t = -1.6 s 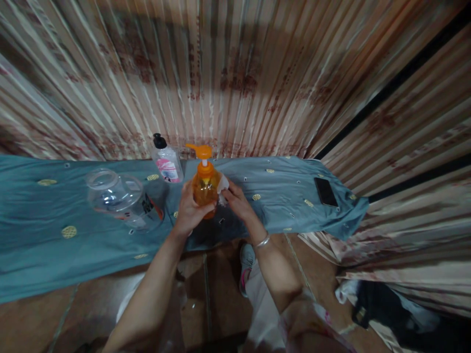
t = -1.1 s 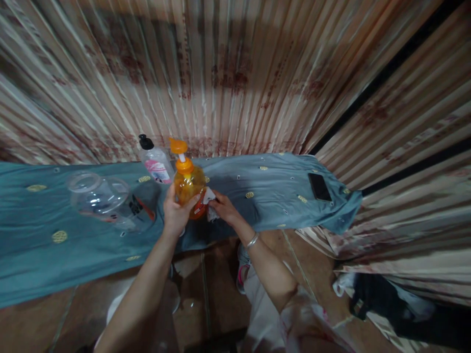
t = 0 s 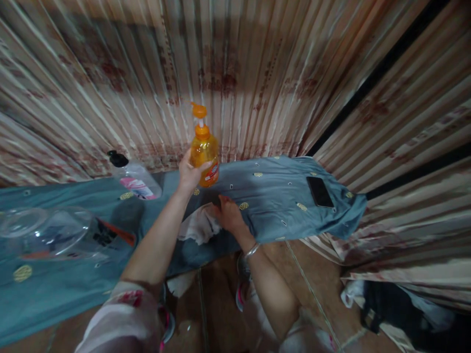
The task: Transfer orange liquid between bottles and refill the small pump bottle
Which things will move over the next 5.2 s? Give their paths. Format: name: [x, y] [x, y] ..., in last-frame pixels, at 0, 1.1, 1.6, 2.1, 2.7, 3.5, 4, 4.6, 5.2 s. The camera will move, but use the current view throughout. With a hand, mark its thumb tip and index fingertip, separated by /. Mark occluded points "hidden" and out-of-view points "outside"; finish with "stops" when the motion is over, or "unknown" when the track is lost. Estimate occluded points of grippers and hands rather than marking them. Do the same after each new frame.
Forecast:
orange pump bottle: [205, 154] [231, 154] [236, 157] [238, 161] [236, 165] stops
white tissue: [199, 225] [206, 223] [206, 223] [206, 223] [201, 225] [195, 230] [190, 236] [190, 236] hidden
small clear bottle with pink label: [138, 179] [138, 179] [138, 179] [138, 179] [138, 179] [138, 179] [138, 179] [151, 185] [171, 233]
black bottle cap: [118, 159] [118, 159] [118, 159] [118, 159] [118, 159] [118, 159] [118, 159] [150, 159] [162, 212]
left hand: [212, 162]/[201, 149] [230, 162]/[228, 147] [238, 167]/[236, 154] [222, 174]/[215, 155] [188, 228]/[192, 211] [183, 234]/[185, 215] [183, 235]/[169, 212] [175, 238]/[149, 214] [193, 245]/[155, 216]
right hand: [214, 206]/[216, 197] [234, 176]/[240, 167] unknown

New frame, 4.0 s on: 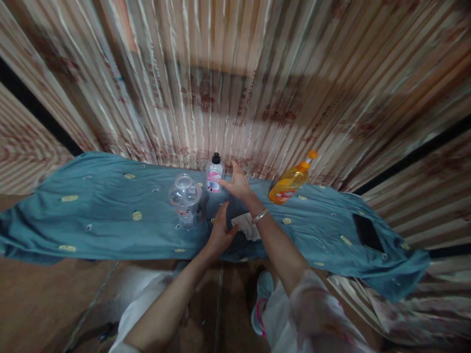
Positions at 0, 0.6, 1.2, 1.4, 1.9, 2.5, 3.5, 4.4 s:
small clear bottle with pink label: [215, 176] [227, 179] [240, 217] [248, 231] [251, 246] [248, 243] [248, 241] [246, 239]
black bottle cap: [216, 158] [238, 160] [248, 197] [265, 211] [263, 212] [259, 212] stops
left hand: [236, 225]/[230, 203] [234, 224]/[223, 198] [247, 235]/[226, 202] [251, 248]/[234, 212] [260, 267]/[243, 219] [256, 263]/[242, 219] [253, 260]/[242, 217] [253, 259]/[241, 216]
right hand: [218, 181]/[228, 162] [225, 174]/[234, 164] [235, 215]/[248, 198] [250, 212]/[250, 205] [252, 214]/[247, 212] [255, 214]/[254, 210] [255, 215]/[253, 210] [249, 212]/[254, 210]

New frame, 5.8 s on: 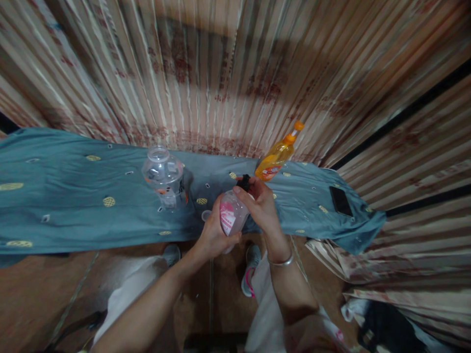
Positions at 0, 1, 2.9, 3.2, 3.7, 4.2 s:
small clear bottle with pink label: [233, 214] [232, 213] [240, 239] [242, 240] [231, 226] [217, 211]
black bottle cap: [244, 182] [245, 182] [215, 200] [210, 204] [205, 204] [205, 204]
left hand: [238, 233]/[225, 194] [237, 232]/[224, 194] [235, 264]/[228, 215] [233, 264]/[227, 218] [232, 249]/[221, 207] [226, 236]/[201, 194]
right hand: [232, 187]/[239, 186] [233, 187]/[240, 185] [211, 206]/[213, 199] [205, 207]/[209, 204] [209, 204]/[213, 197] [214, 201]/[214, 199]

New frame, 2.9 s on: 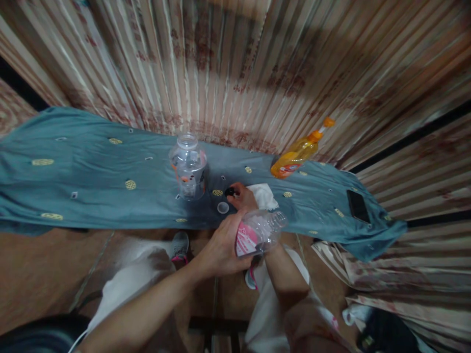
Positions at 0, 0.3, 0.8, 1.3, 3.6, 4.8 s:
small clear bottle with pink label: [258, 232] [260, 234] [249, 219] [235, 202] hidden [262, 178]
black bottle cap: [230, 192] [224, 195] stops
large clear bottle with silver and orange label: [189, 169] [189, 169] [189, 169] [189, 169] [197, 159] [224, 161]
left hand: [250, 256]/[247, 208] [248, 256]/[247, 210] [247, 242]/[240, 199] [242, 228]/[220, 184] [201, 195]/[178, 171] [195, 173]/[195, 167]

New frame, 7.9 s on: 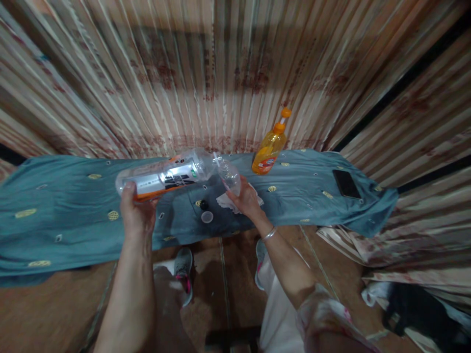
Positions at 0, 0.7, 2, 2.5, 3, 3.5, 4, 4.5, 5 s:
large clear bottle with silver and orange label: [166, 176] [163, 174] [158, 174] [159, 173] [159, 173] [161, 171] [160, 172] stops
left hand: [133, 180]/[142, 179] [133, 178]/[139, 176] [126, 181]/[129, 170] [140, 186]/[126, 168] [142, 185]/[127, 171] [141, 184]/[127, 180] [140, 183]/[124, 183] stops

